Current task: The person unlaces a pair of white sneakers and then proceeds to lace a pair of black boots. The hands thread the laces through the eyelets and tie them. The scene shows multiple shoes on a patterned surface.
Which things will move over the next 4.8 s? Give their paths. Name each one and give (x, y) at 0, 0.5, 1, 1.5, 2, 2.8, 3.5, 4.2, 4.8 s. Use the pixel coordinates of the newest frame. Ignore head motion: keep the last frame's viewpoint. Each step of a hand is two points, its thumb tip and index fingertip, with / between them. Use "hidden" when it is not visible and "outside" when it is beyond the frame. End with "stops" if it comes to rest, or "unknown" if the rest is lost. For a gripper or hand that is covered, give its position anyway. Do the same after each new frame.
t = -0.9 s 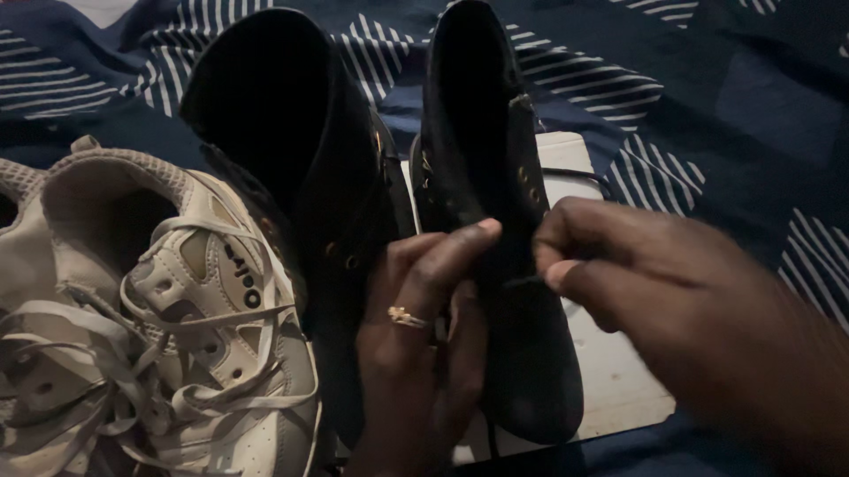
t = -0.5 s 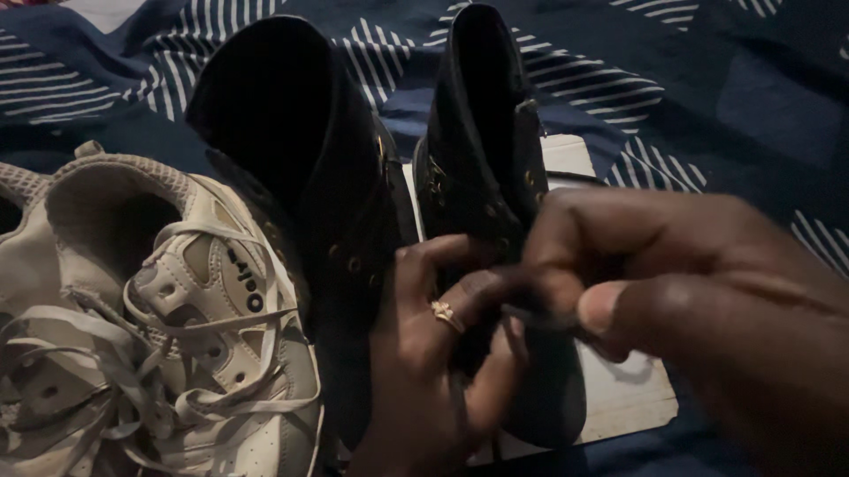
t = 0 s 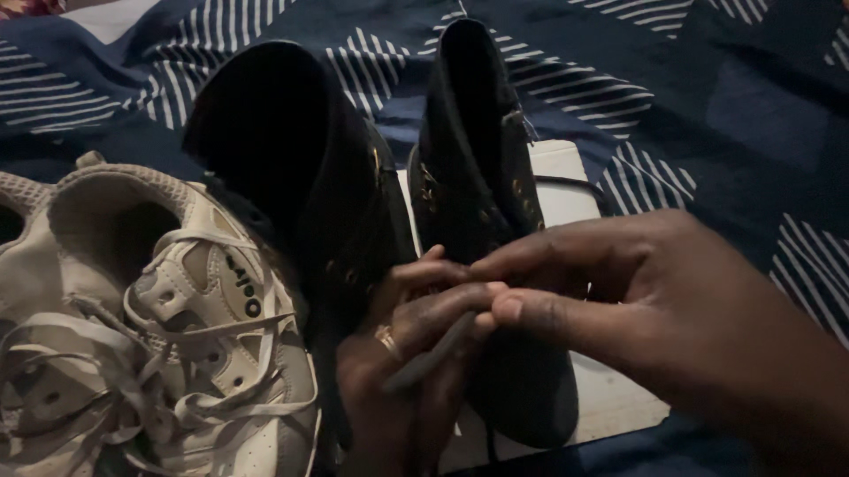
black shoelace: (448, 342) (429, 348) (389, 285) (389, 307) (375, 301) (386, 297) (439, 231) (433, 271) (434, 236)
left hand: (490, 313)/(493, 287) (486, 319)/(476, 291) (462, 322)/(437, 266) (481, 312)/(464, 278) (460, 312)/(464, 285) (465, 308)/(457, 289) (503, 305)/(486, 261) (483, 306)/(450, 269) (486, 317)/(485, 284)
right hand: (507, 307)/(496, 289) (484, 368)/(440, 350) (484, 305)/(480, 295) (510, 312)/(510, 300) (496, 306)/(484, 256) (474, 343)/(459, 271) (568, 226)/(561, 216) (487, 322)/(489, 298) (492, 302)/(515, 297)

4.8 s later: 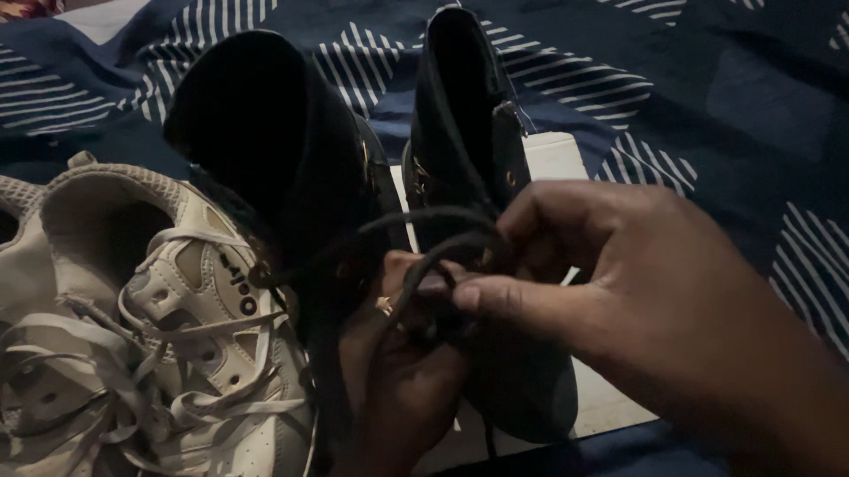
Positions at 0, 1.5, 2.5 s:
black shoelace: (424, 232) (444, 188) (420, 239)
left hand: (479, 313)/(477, 279) (477, 307)/(460, 261) (450, 279)/(462, 283)
right hand: (484, 298)/(508, 292) (494, 263)/(492, 264) (558, 215)/(595, 186)

